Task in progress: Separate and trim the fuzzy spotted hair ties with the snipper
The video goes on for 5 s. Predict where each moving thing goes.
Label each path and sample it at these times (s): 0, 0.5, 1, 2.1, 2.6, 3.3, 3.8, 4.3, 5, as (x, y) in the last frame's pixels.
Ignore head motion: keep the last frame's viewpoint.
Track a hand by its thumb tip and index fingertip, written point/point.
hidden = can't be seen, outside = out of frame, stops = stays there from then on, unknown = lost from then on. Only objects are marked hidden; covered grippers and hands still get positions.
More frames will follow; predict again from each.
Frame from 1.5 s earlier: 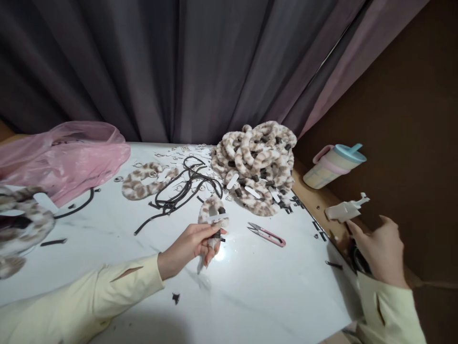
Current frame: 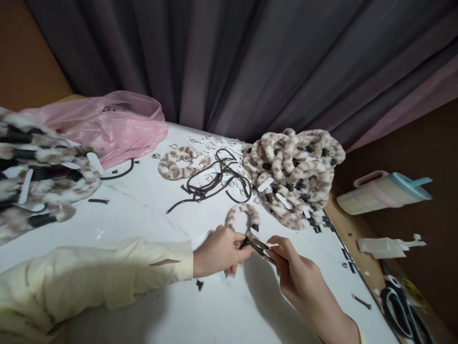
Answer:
pink thread snipper: (265, 250) (265, 245) (302, 233) (289, 242) (285, 246) (286, 240) (286, 236) stops
fuzzy spotted hair tie: (242, 225) (242, 225) (244, 215) (250, 213) (250, 212) (253, 213) (255, 213) (252, 205) (251, 205)
left hand: (249, 247)/(240, 264) (251, 247)/(240, 264) (245, 214)/(247, 222) (255, 207)/(261, 216) (259, 205)/(261, 213) (258, 208)/(266, 217) (264, 208)/(260, 226) (264, 212)/(257, 227) (261, 207)/(253, 226)
right hand: (279, 255)/(268, 247) (277, 249)/(268, 242) (281, 235)/(289, 232) (272, 241)/(261, 246) (264, 252)/(258, 244) (270, 244)/(256, 242) (271, 238)/(260, 241) (270, 244)/(265, 229) (268, 239)/(261, 229)

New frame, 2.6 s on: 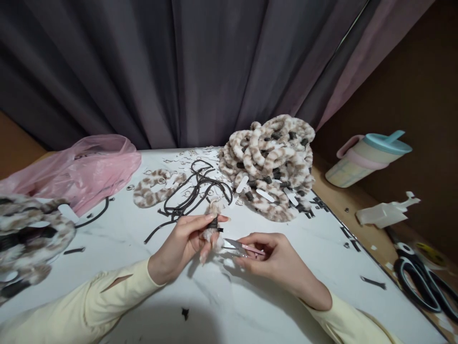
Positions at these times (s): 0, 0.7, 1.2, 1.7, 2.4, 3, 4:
pink thread snipper: (245, 250) (241, 245) (241, 241) (238, 243) (240, 242) (237, 243) (220, 225)
fuzzy spotted hair tie: (213, 223) (214, 223) (213, 223) (213, 215) (211, 216) (212, 214) (200, 203)
left hand: (216, 214)/(228, 219) (215, 217)/(230, 223) (221, 216)/(222, 235) (224, 219)/(223, 235) (219, 215)/(219, 236) (223, 217)/(224, 238) (210, 205)/(217, 219)
right hand: (234, 261)/(233, 252) (233, 252)/(230, 251) (236, 245)/(234, 248) (238, 250)/(231, 235) (236, 246)/(231, 236) (237, 246)/(230, 237) (219, 229)/(217, 231)

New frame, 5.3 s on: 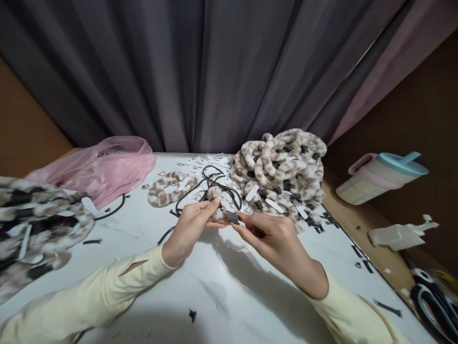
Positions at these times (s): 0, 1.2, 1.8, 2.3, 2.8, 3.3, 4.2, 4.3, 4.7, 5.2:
pink thread snipper: (238, 221) (238, 217) (236, 218) (231, 223) (234, 225) (231, 221) (237, 222) (237, 222) (238, 222) (288, 234)
left hand: (226, 198)/(229, 210) (223, 197)/(225, 211) (224, 199)/(228, 211) (227, 199)/(230, 215) (226, 208)/(228, 223) (226, 207)/(224, 222) (226, 201)/(228, 209) (224, 198)/(228, 209) (225, 200)/(228, 211) (219, 218)/(215, 216)
right hand: (236, 224)/(242, 233) (233, 219)/(231, 225) (234, 220)/(233, 227) (245, 232)/(228, 217) (232, 230)/(232, 234) (235, 228)/(227, 217) (238, 225)/(237, 227) (239, 226)/(236, 226) (239, 225)/(233, 219) (289, 238)/(292, 244)

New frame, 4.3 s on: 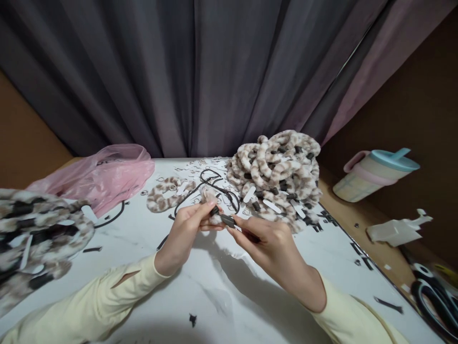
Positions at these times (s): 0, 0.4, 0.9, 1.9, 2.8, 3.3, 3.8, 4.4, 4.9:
pink thread snipper: (233, 224) (234, 224) (286, 234) (293, 247) hidden hidden (304, 258) stops
fuzzy spotted hair tie: (211, 205) (211, 207) (212, 203) (214, 220) stops
small white tag: hidden hidden hidden hidden (228, 236) (237, 226) (336, 263) (339, 273) (394, 286)
left hand: (219, 200)/(224, 211) (220, 202)/(224, 214) (216, 220)/(212, 219) (204, 233)/(214, 225) (208, 224)/(233, 231) (196, 219)/(232, 228) (215, 225)/(246, 237) (255, 336)/(281, 311) (230, 336)/(258, 307)
right hand: (234, 227)/(232, 228) (234, 227)/(229, 220) (287, 238)/(290, 243) (300, 248)/(294, 236) (222, 240)/(240, 233) (232, 230)/(243, 228) (306, 250)/(306, 258) (316, 265)/(310, 248) (380, 271)/(371, 267)

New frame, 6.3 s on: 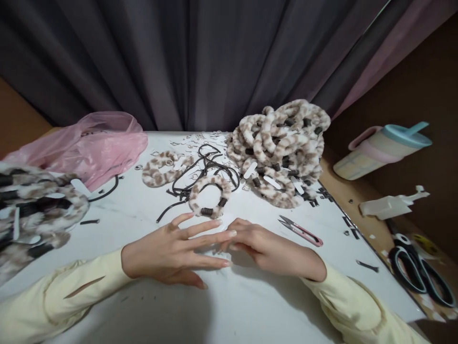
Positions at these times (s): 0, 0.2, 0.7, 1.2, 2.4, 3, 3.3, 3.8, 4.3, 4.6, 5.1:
pink thread snipper: (301, 231) (300, 230) (297, 226) (280, 262) (278, 262) (278, 259) (278, 259) (276, 261) stops
left hand: (200, 282)/(225, 264) (208, 283)/(231, 263) (248, 289)/(268, 263) (248, 284)/(266, 261) (248, 286)/(265, 265) (249, 281)/(263, 264) unknown
right hand: (237, 242)/(222, 252) (276, 221)/(266, 218) (302, 237)/(295, 230) (296, 270)/(284, 269) (303, 273)/(286, 270) (283, 263)/(283, 267) (282, 262)/(283, 268) (281, 265)/(282, 271) (282, 266)/(288, 279) stops

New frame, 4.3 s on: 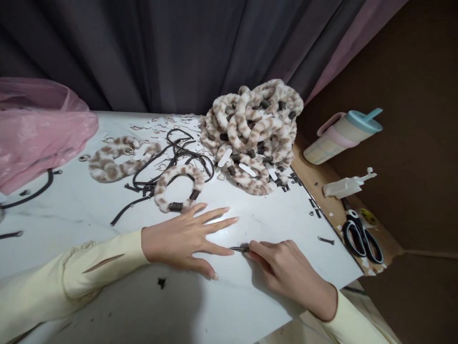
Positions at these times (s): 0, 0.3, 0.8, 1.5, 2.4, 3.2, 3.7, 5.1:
pink thread snipper: (247, 249) (247, 249) (247, 249) (246, 252) (244, 251) (267, 218) (237, 211) (232, 212)
left hand: (216, 281)/(235, 255) (215, 283)/(234, 255) (214, 284)/(235, 258) (215, 283)/(234, 257) (211, 291)/(231, 263) (199, 197)/(228, 213) (193, 209)/(215, 206) (191, 210)/(212, 206)
right hand: (254, 253)/(259, 264) (256, 253)/(258, 264) (256, 252)/(257, 263) (248, 255)/(255, 266) (253, 254)/(257, 265) (252, 218)/(255, 216) (230, 219)/(237, 215) (226, 220)/(231, 224)

